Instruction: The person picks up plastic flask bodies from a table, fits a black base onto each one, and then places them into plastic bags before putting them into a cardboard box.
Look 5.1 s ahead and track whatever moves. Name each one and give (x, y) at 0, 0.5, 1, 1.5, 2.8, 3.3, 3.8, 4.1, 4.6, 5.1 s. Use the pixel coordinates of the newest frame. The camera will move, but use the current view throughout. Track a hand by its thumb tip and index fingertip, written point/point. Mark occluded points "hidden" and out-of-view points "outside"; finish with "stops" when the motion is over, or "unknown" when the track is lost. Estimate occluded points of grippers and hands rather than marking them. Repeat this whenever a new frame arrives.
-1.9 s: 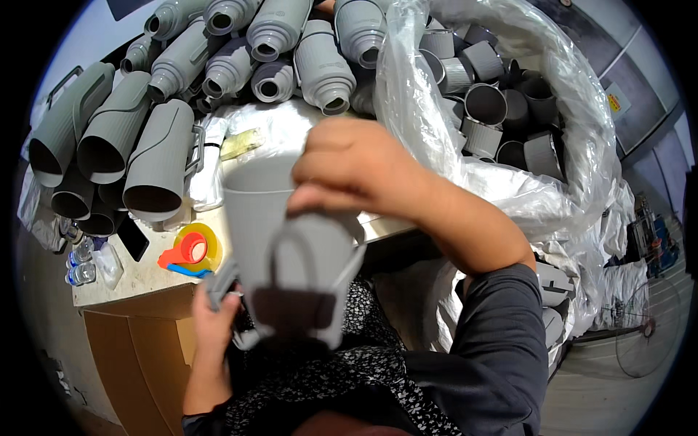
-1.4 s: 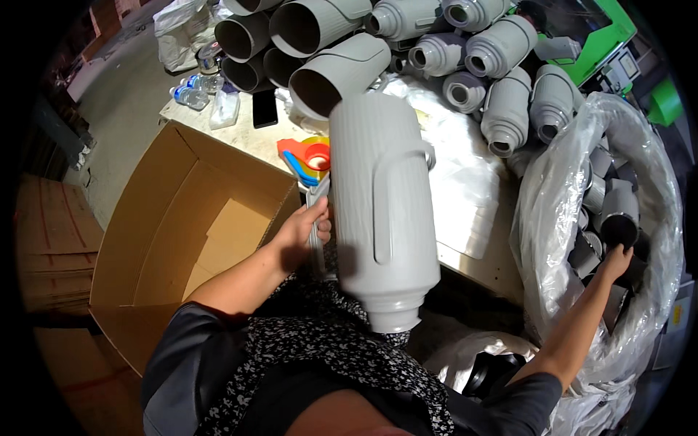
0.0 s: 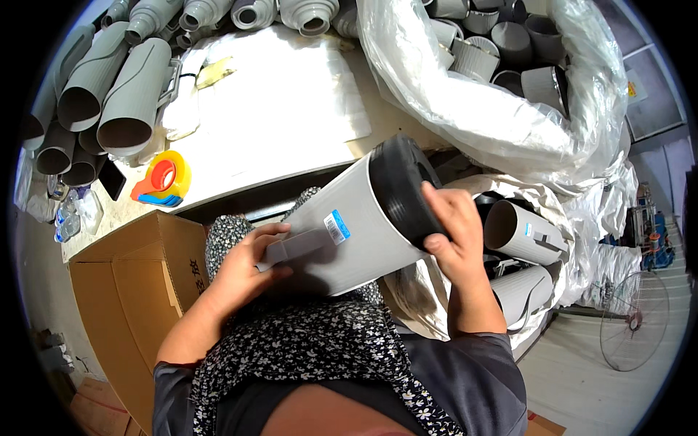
grey plastic flask body: (333, 234) (316, 240) (323, 231) (297, 232) (296, 231) (285, 197) (285, 197) (285, 197) (285, 197) (285, 203)
black round flask base: (408, 191) (389, 192) (381, 180) (379, 180) (349, 189) (345, 147) (345, 147) (345, 147) (345, 147) (326, 144)
banded bundle of plastic bags: (188, 87) (188, 87) (188, 87) (188, 87) (188, 87) (188, 87) (186, 86) (194, 104) (325, 96) (356, 102)
left hand: (288, 273)/(287, 244) (294, 277)/(283, 255) (286, 267)/(283, 249) (245, 219)/(239, 193) (266, 222)/(278, 202) (233, 156)/(231, 147) (189, 116)/(170, 114) (183, 149)/(183, 137) (290, 104)/(308, 88) (268, 171)/(293, 160)
right hand: (418, 244)/(427, 189) (404, 226)/(407, 189) (408, 210)/(397, 171) (422, 207)/(399, 191) (300, 114)/(299, 115) (275, 129)/(276, 113) (279, 146)/(277, 129) (278, 146)/(279, 129) (275, 145)/(277, 127) (292, 138)/(291, 130)

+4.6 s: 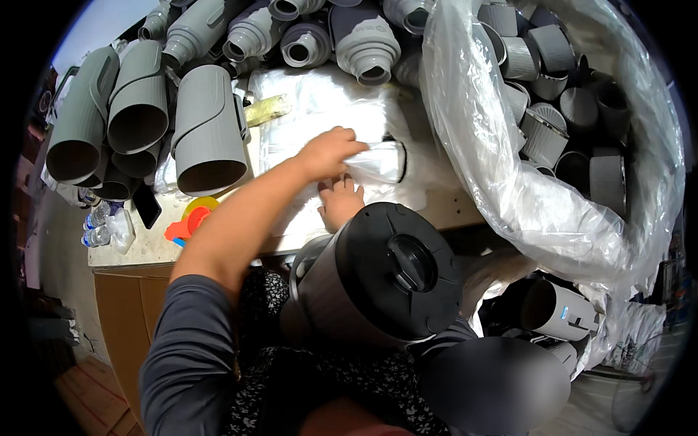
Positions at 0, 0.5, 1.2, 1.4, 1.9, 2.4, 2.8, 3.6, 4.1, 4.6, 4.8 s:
grey plastic flask body: (327, 292) (332, 301) (332, 335) (332, 335) (332, 335) (321, 252) (207, 310) (244, 309) hidden hidden hidden
grey plastic flask body: (208, 131) (208, 131) (208, 131) (208, 131) (208, 131) (208, 131) (208, 131) (208, 131) (219, 176) (311, 266) (315, 262)
black round flask base: (400, 269) (387, 274) (350, 350) (350, 350) (350, 350) (329, 178) (180, 250) hidden hidden hidden hidden
banded bundle of plastic bags: (382, 162) (416, 170) stops
clear plastic bag: (337, 170) (334, 173) (316, 158) (316, 154) (361, 196) (327, 230) (213, 304) (246, 301) hidden hidden hidden
left hand: (343, 165)/(364, 149) (316, 261)/(344, 245) (321, 205)/(322, 201) (299, 192)/(298, 191) (296, 259)/(302, 238) (282, 323)/(275, 312) (167, 330)/(156, 305) (255, 304)/(254, 300) (182, 323)/(178, 315) (317, 347)/(294, 293) (308, 312)/(284, 266)
right hand: (323, 204)/(327, 185) (342, 200)/(342, 190) (332, 189)/(332, 193) (367, 165)/(363, 168) (496, 282)/(481, 276) (344, 349)/(343, 341) (309, 360)/(290, 350) (294, 269)/(288, 251) (233, 142)/(204, 121) (421, 174)/(419, 160) (550, 122)/(546, 102)

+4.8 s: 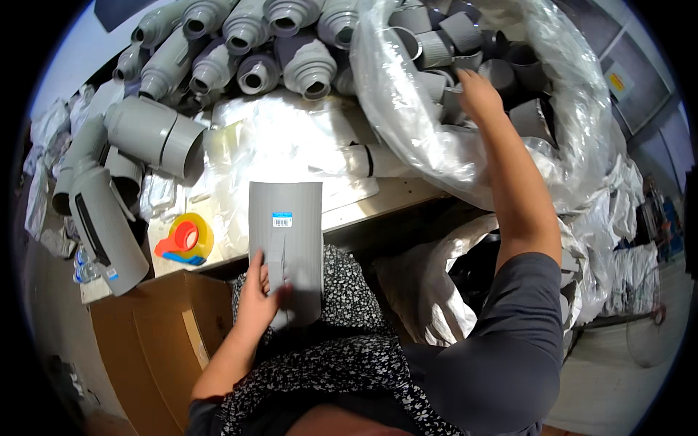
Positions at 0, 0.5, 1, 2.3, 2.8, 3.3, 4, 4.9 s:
grey plastic flask body: (287, 251) (244, 261) (294, 255) (332, 291) (307, 284) (302, 275) (293, 285) (323, 287)
grey cup lid: (456, 104) (368, 314) hidden hidden hidden hidden hidden hidden
black round flask base: hidden hidden hidden (399, 245) (362, 212) (343, 205) (323, 216) (376, 232)
left hand: (287, 289)/(261, 253) (195, 279)/(209, 283) (251, 299)/(242, 270) (314, 342)/(317, 302) (330, 354)/(321, 299) (343, 360)/(325, 297) (311, 346)/(294, 298) (312, 354)/(304, 311)
right hand: (461, 90)/(455, 76) (416, 285)/(373, 256) (456, 263)/(458, 252) (402, 280)/(400, 245) (368, 238)/(363, 210) (350, 219)/(340, 203) (321, 249)/(317, 220) (332, 173)/(336, 187)

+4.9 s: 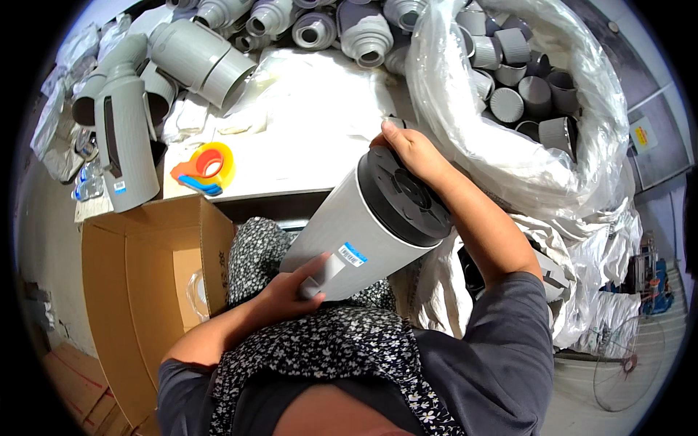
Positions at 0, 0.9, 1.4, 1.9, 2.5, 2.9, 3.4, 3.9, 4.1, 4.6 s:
grey plastic flask body: (349, 234) (345, 252) (342, 232) (346, 236) (336, 241) (336, 241) (301, 185) (163, 310) (159, 281) hidden
grey cup lid: hidden hidden hidden hidden hidden hidden hidden (167, 389) (128, 313) hidden
black round flask base: (406, 196) (427, 226) (405, 210) (413, 212) (408, 217) (408, 217) (304, 114) (144, 222) (178, 246) hidden
clear plastic bag: hidden hidden (317, 105) (316, 119) (313, 101) (345, 150) (291, 181) (159, 308) (157, 287) hidden
left hand: (319, 302)/(322, 255) (250, 208)/(257, 196) (302, 229)/(312, 199) (301, 230)/(314, 201) (311, 131)/(317, 133) (300, 169)/(307, 172) (316, 254)/(310, 219) (121, 331)/(114, 320) (168, 272)/(164, 260) (233, 222)/(228, 213)
right hand: (387, 128)/(382, 144) (453, 252)/(436, 235) (329, 134)/(329, 137) (325, 137)/(327, 147) (362, 121)/(354, 127) (410, 279)/(399, 269) (312, 298)/(303, 294) (318, 243)/(309, 236) (319, 251)/(312, 244) (337, 266)/(332, 257)

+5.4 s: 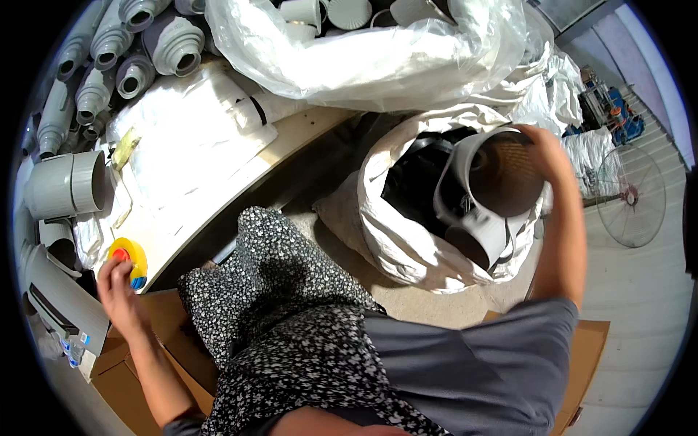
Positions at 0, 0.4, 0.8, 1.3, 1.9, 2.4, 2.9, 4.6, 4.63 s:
grey plastic flask body: (493, 180) (386, 219) (176, 241) (168, 221) (232, 236) (273, 258) (271, 249) (251, 248) (250, 253)
grey cup lid: (402, 7) (402, 7) outside (269, 292) hidden hidden hidden hidden hidden
black round flask base: hidden hidden hidden hidden (432, 169) (331, 199) (316, 185) (267, 173) (258, 171)
left hand: (115, 276)/(116, 262) (273, 244)/(267, 180) (146, 295)/(159, 299) (131, 293)/(136, 283) (196, 309)/(187, 290) (243, 330)/(228, 306) (263, 307)/(246, 296) (260, 310)/(251, 287) (276, 318)/(271, 295)
right hand: (528, 147)/(514, 130) (428, 58)/(393, 39) (403, 13)/(404, 0) (307, 275)/(293, 266) (425, 184)/(434, 167) (357, 251)/(355, 179) (330, 217)/(323, 182) (286, 198)/(272, 169) (273, 189)/(263, 162)

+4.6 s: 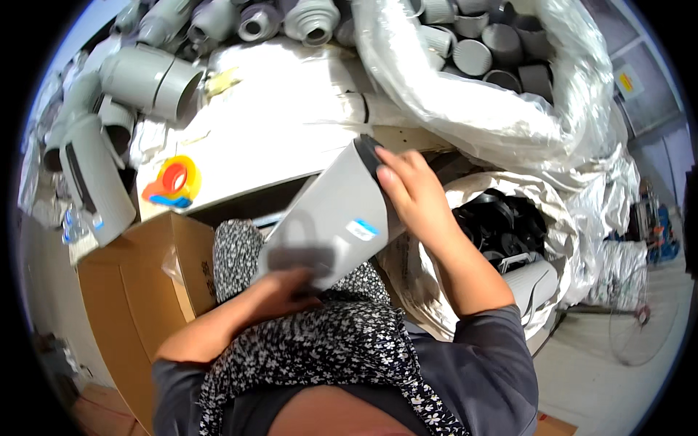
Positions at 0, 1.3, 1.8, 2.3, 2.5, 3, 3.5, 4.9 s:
grey plastic flask body: (327, 223) (311, 215) (311, 215) (288, 186) (244, 188) (160, 350) (227, 391) hidden
grey plastic flask body: (311, 20) (311, 20) (311, 20) (311, 20) (311, 20) (311, 20) (311, 20) (281, 161)
grey cup lid: hidden hidden hidden hidden hidden (188, 429) (227, 402) hidden
black round flask base: (371, 158) (382, 180) (382, 180) (305, 98) (252, 110) (127, 277) hidden hidden
clear plastic bag: hidden (257, 111) (352, 117) (293, 173) (256, 181) (161, 351) (226, 391) hidden
left hand: (312, 293)/(317, 270) (279, 175)/(272, 161) (282, 154)/(287, 151) (240, 249)/(235, 239) (283, 241)/(268, 208) (140, 370)/(130, 362) (240, 364)/(239, 362) (211, 208)/(214, 196)
right hand: (381, 179)/(378, 152) (285, 144)/(283, 148) (450, 194)/(427, 182) (321, 278)/(318, 267) (299, 293)/(286, 284) (263, 261)/(260, 253) (317, 249)/(315, 242) (355, 237)/(338, 227)

